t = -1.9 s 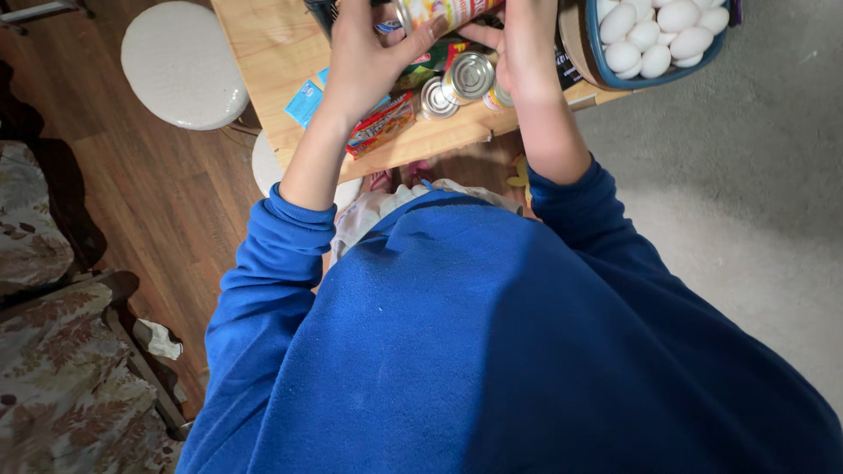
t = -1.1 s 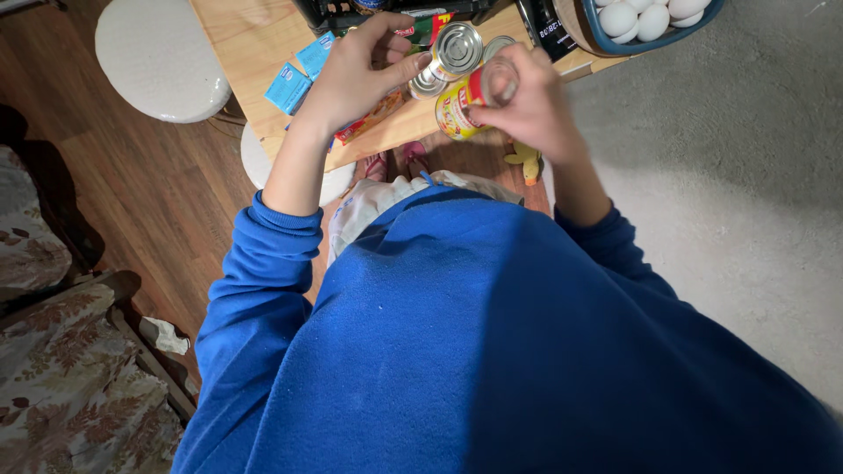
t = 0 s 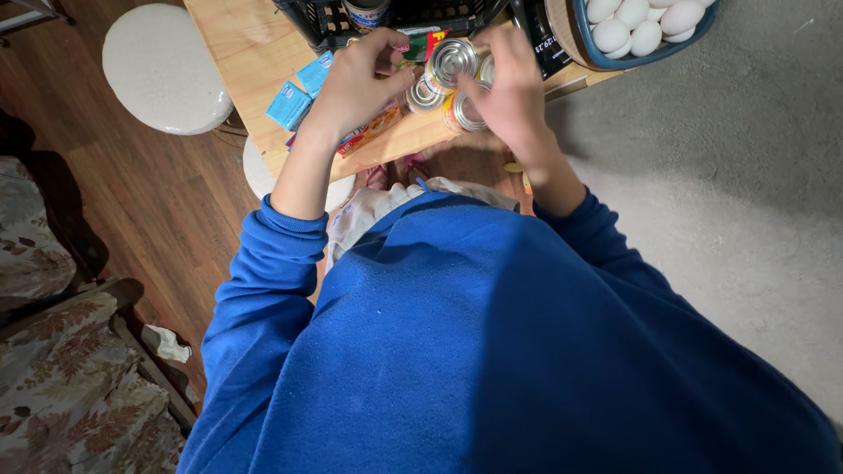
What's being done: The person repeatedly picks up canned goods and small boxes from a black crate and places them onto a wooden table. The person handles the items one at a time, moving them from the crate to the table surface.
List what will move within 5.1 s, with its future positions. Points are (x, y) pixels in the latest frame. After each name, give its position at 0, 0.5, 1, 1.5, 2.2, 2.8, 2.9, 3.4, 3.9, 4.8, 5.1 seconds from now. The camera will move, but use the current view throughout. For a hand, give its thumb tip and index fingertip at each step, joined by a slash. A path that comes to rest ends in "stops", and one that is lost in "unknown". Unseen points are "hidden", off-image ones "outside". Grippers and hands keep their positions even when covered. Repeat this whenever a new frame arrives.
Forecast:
blue and white mushroom can: (366, 11) (366, 11) outside outside outside (409, 2) (416, 3) (417, 13) (423, 91) (387, 90) (394, 97)
left hand: (415, 74)/(402, 42) (398, 53)/(366, 5) (383, 42)/outside (388, 35)/outside (389, 42)/outside (400, 100)/(371, 23) (391, 100)/(373, 27) (369, 85)/(370, 31) (357, 87)/(366, 24) (348, 81)/(352, 31) (368, 74)/(365, 21)
right hand: (462, 81)/(478, 43) (378, 16)/outside outside (387, 3)/outside outside (436, 8)/outside (437, 10)/outside (454, 40)/outside (436, 102)/(440, 47) (393, 116)/(392, 59) (403, 83)/(404, 26)

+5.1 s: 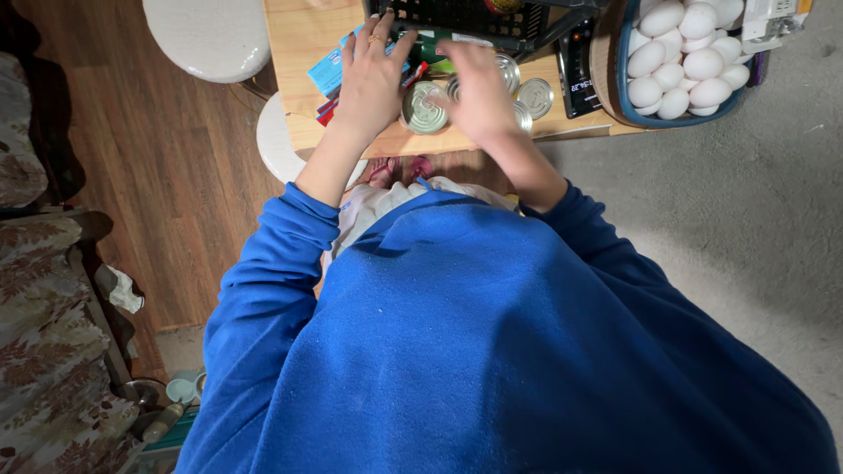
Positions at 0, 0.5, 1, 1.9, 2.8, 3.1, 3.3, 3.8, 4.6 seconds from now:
red pull-tab can: hidden (494, 11) (488, 12) (505, 25) (470, 47) (470, 67) (460, 79) (369, 121) (382, 131)
left hand: (398, 81)/(409, 31) (417, 74)/(425, 21) (416, 75)/(428, 21) (433, 71)/outside (445, 74)/(457, 3) (459, 84)/(450, 17) (462, 111)/(434, 39) (404, 141)/(342, 88) (402, 137)/(357, 106)
right hand: (431, 98)/(445, 46) (483, 23)/outside outside (487, 38)/(543, 1) (453, 85)/(498, 19) (451, 97)/(492, 20) (439, 118)/(473, 25) (442, 95)/(436, 62) (433, 136)/(422, 80)

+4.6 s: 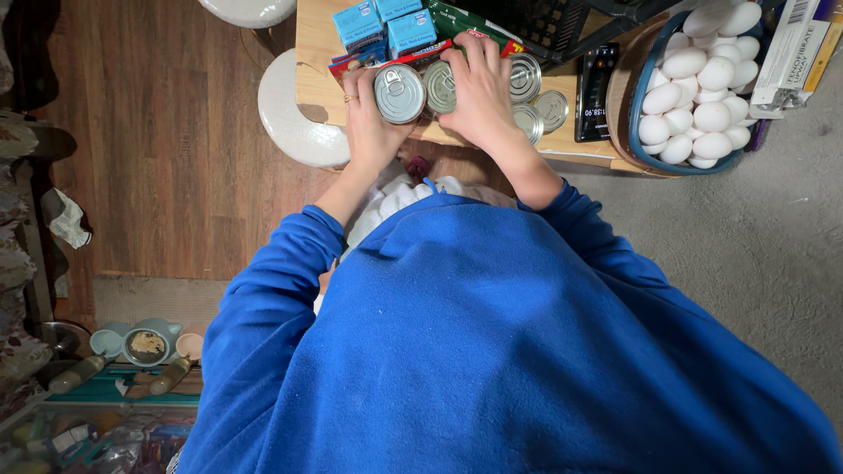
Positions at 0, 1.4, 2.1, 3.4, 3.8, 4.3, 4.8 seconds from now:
blue and white mushroom can: (443, 87) (445, 82) (457, 97) (457, 97) (457, 97) hidden hidden
red pull-tab can: (399, 95) (399, 91) (421, 116) stops
green and yellow can: hidden hidden hidden (521, 23) (529, 42) (488, 91) (453, 100)
left hand: (414, 112)/(377, 68) (423, 118)/(379, 68) (433, 93)/(394, 43) (435, 49)/(436, 5) (404, 60)/(422, 21) (400, 57)/(423, 31) (420, 45)/(436, 22)
right hand: (444, 118)/(446, 58) (440, 116)/(453, 53) outside (513, 33)/(558, 15) (518, 73)/(575, 39) (480, 114)/(513, 47) (496, 71)/(520, 22)

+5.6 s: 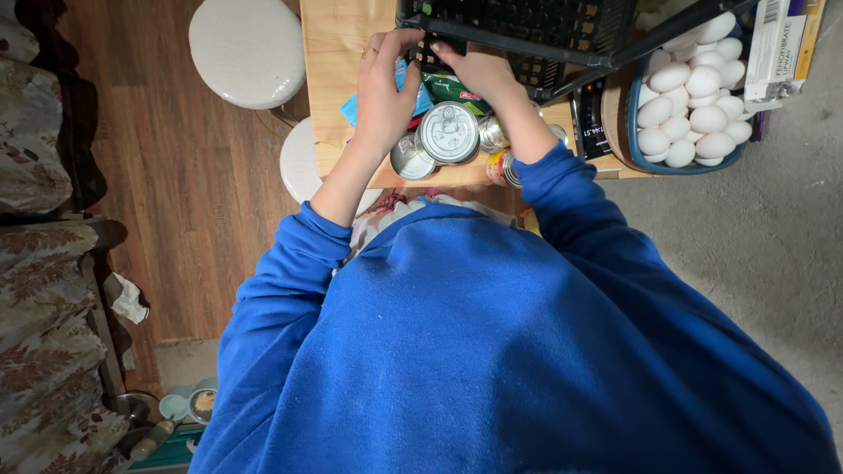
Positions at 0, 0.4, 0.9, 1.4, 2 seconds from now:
green and yellow can: hidden hidden (435, 36) (465, 52) (489, 71)
left hand: (413, 65)/(417, 36) (413, 63)/(415, 33) (420, 73)/(423, 12) (418, 33)/(388, 1) (416, 25)/outside
right hand: (443, 46)/(463, 20) (455, 28)/(464, 15) (439, 26)/(449, 6) (461, 69)/(486, 47) (477, 89)/(522, 60)

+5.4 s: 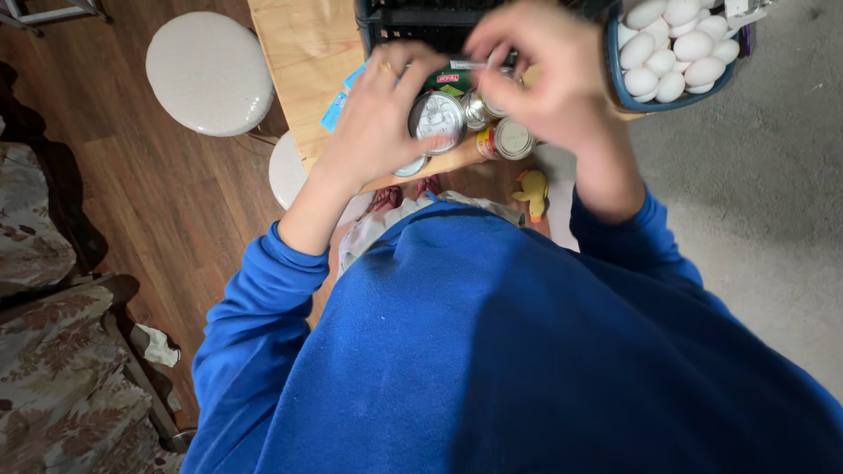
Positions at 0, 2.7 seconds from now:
left hand: (452, 129)/(443, 62) (411, 43)/(414, 13)
right hand: (488, 61)/(492, 43) outside

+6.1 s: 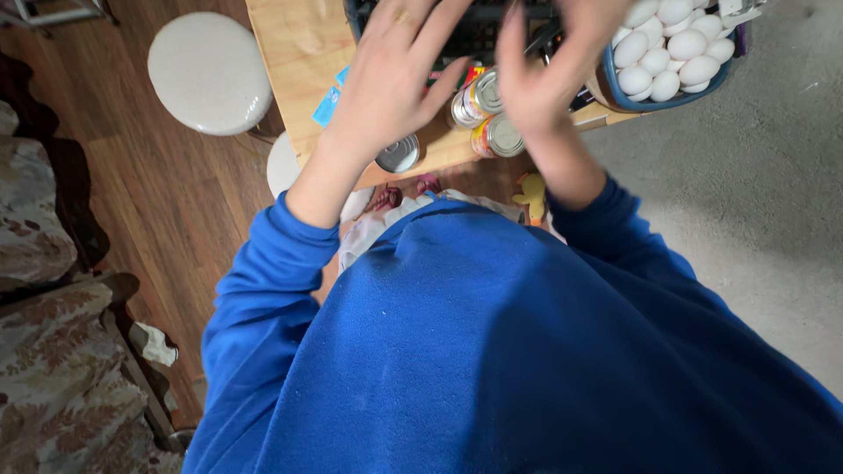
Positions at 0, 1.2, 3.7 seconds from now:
red pull-tab can: (396, 151) (445, 127) hidden
left hand: (450, 69)/(450, 12) (450, 153)/(458, 84) (440, 41)/(454, 10)
right hand: (498, 38)/(526, 16) (430, 164)/(447, 91) (544, 24)/(562, 25)

